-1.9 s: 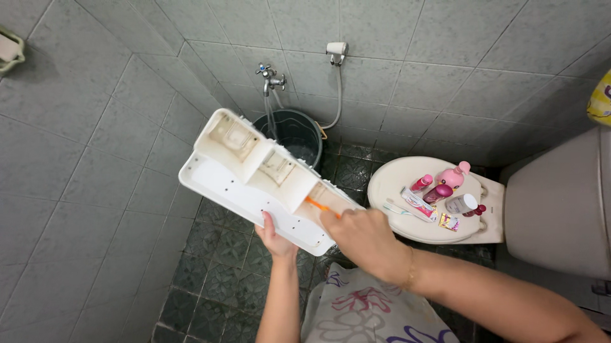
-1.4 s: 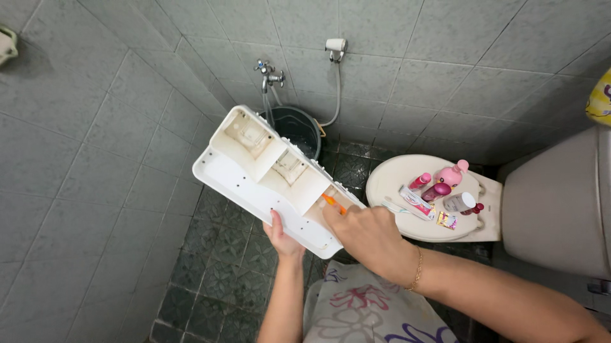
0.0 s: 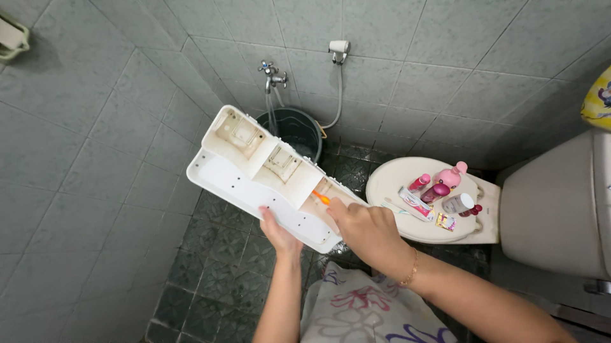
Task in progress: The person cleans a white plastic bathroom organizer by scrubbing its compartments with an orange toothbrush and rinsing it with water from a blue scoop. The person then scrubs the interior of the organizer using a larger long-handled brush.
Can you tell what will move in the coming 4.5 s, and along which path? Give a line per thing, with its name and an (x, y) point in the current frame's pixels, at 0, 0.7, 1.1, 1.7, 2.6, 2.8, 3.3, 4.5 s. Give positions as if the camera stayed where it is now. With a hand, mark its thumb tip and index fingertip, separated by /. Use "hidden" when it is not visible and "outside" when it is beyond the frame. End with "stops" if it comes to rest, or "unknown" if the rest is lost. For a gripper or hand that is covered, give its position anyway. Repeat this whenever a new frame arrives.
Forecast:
white plastic bathroom organizer: (274, 181) (270, 189) (267, 190) (257, 186) (259, 192) (258, 194) (252, 194) (247, 189)
orange toothbrush: (326, 200) (325, 196) (312, 204) (309, 204) (293, 200) (301, 187) (301, 194) (316, 192)
left hand: (263, 210)/(271, 196) (254, 216)/(259, 196) (242, 218)/(253, 192) (246, 214)/(252, 196) (268, 225)/(256, 205) (267, 225)/(255, 205) (265, 227)/(252, 205) (261, 227)/(249, 206)
right hand: (333, 213)/(340, 212) (341, 213)/(341, 210) (316, 220)/(329, 219) (324, 222)/(322, 210) (315, 218)/(302, 205) (315, 206)/(305, 186) (320, 213)/(306, 195) (336, 212)/(328, 202)

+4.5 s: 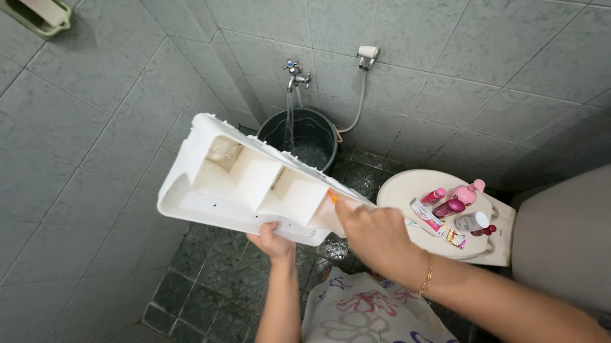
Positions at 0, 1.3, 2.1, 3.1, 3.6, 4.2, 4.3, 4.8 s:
white plastic bathroom organizer: (263, 186) (271, 188) (276, 190) (287, 193) (294, 199) (288, 196) (289, 193) (296, 201)
orange toothbrush: (334, 197) (330, 202) (333, 228) (307, 209) (300, 209) (317, 210) (311, 202) (309, 203)
left hand: (273, 225)/(262, 203) (281, 227)/(269, 204) (283, 218)/(272, 199) (253, 212)/(259, 190) (258, 214)/(259, 194) (257, 213)/(257, 194) (257, 211)/(259, 192) (262, 208)/(268, 193)
right hand: (353, 220)/(346, 208) (352, 221)/(340, 207) (365, 253)/(362, 239) (316, 225)/(307, 212) (324, 233)/(310, 214) (334, 231)/(323, 215) (326, 222)/(321, 204) (336, 219)/(336, 215)

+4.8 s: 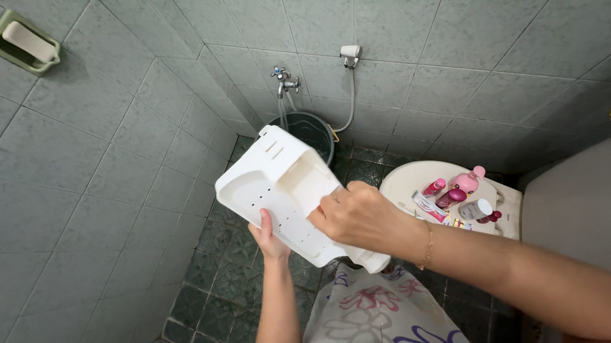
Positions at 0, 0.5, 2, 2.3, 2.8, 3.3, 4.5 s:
orange toothbrush: (302, 201) (300, 202) (307, 202) (308, 190) (318, 183) (319, 211) (308, 211)
left hand: (261, 210)/(266, 195) (275, 224)/(266, 200) (282, 225)/(271, 203) (282, 226)/(273, 205) (283, 227)/(271, 207) (278, 226)/(264, 200) (268, 223)/(254, 200)
right hand: (329, 214)/(328, 209) (320, 216)/(312, 200) (324, 213)/(317, 196) (325, 210)/(317, 191) (327, 207)/(321, 192) (336, 228)/(328, 213) (324, 231)/(318, 223)

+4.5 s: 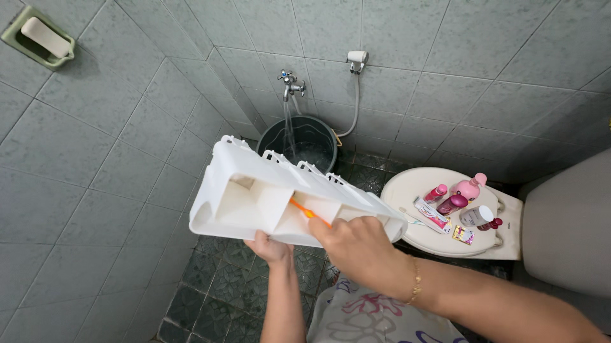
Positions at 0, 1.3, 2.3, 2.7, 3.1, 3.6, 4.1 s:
white plastic bathroom organizer: (286, 198) (275, 199) (284, 199) (286, 199) (284, 205) (306, 203) (284, 203)
orange toothbrush: (309, 213) (326, 214) (301, 205) (297, 205) (321, 207) (322, 181) (306, 204)
left hand: (268, 225)/(255, 202) (270, 228)/(264, 209) (272, 225)/(261, 202) (273, 226)/(261, 202) (254, 217)/(259, 203) (273, 212)/(278, 201) (264, 221)/(268, 207)
right hand: (325, 233)/(320, 226) (338, 224)/(331, 215) (322, 227)/(315, 214) (319, 225)/(309, 210) (329, 216)/(333, 211) (323, 191)/(323, 172) (324, 224)/(313, 206)

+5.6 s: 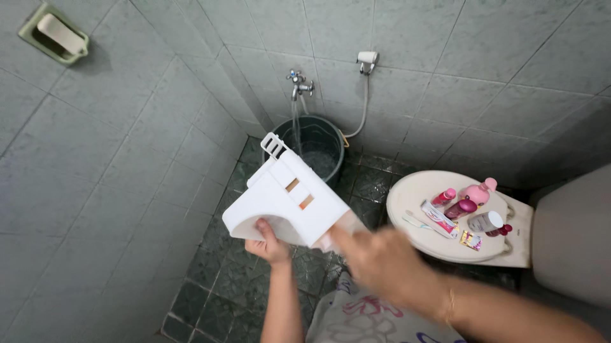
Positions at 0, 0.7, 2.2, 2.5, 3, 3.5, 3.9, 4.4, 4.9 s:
white plastic bathroom organizer: (291, 202) (304, 202) (312, 197) (313, 218) (321, 203) (317, 210) (320, 217) (314, 167) (305, 186)
orange toothbrush: (305, 203) hidden (349, 197) (392, 155) (389, 175) (294, 113) (302, 113) (446, 121) (454, 208)
left hand: (259, 219)/(265, 213) (266, 211)/(266, 206) (266, 201)/(268, 196) (274, 181)/(282, 174) (267, 193)/(272, 182) (274, 173)/(280, 166) (279, 174)/(289, 163) (298, 227)/(306, 187) (296, 217)/(267, 195)
right hand: (348, 247)/(334, 230) (342, 205)/(333, 191) (365, 214)/(368, 205) (427, 177)/(409, 162) (407, 204)/(404, 179) (333, 141)/(330, 122) (355, 139)/(354, 135) (408, 161)/(426, 159) (402, 226)/(423, 229)

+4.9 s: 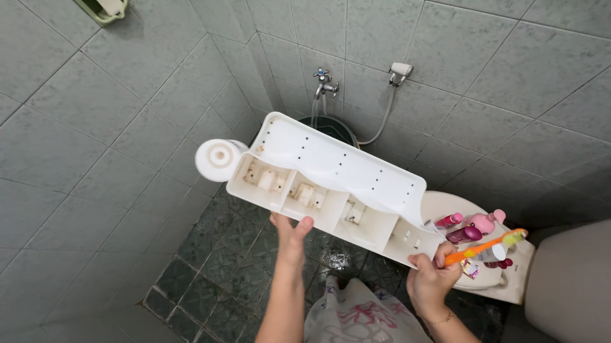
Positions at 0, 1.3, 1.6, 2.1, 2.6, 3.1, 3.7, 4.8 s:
white plastic bathroom organizer: (327, 191) (299, 180) (282, 185) (263, 189) (273, 183) (296, 175) (293, 173) (280, 171)
orange toothbrush: (477, 250) (326, 213) (333, 231) (326, 221) (340, 237) (301, 212) (300, 209) (312, 217)
left hand: (313, 221)/(285, 190) (267, 214)/(274, 169) (279, 223)/(282, 165) (269, 227)/(273, 168) (271, 232)/(271, 171) (287, 234)/(311, 179) (288, 230)/(303, 175) (287, 235)/(295, 179)
right hand: (418, 254)/(439, 263) (341, 237)/(339, 232) (342, 248)/(343, 247) (330, 231)/(336, 233) (348, 248)/(351, 245) (310, 231)/(309, 219) (318, 221)/(320, 219) (326, 236)/(326, 232)

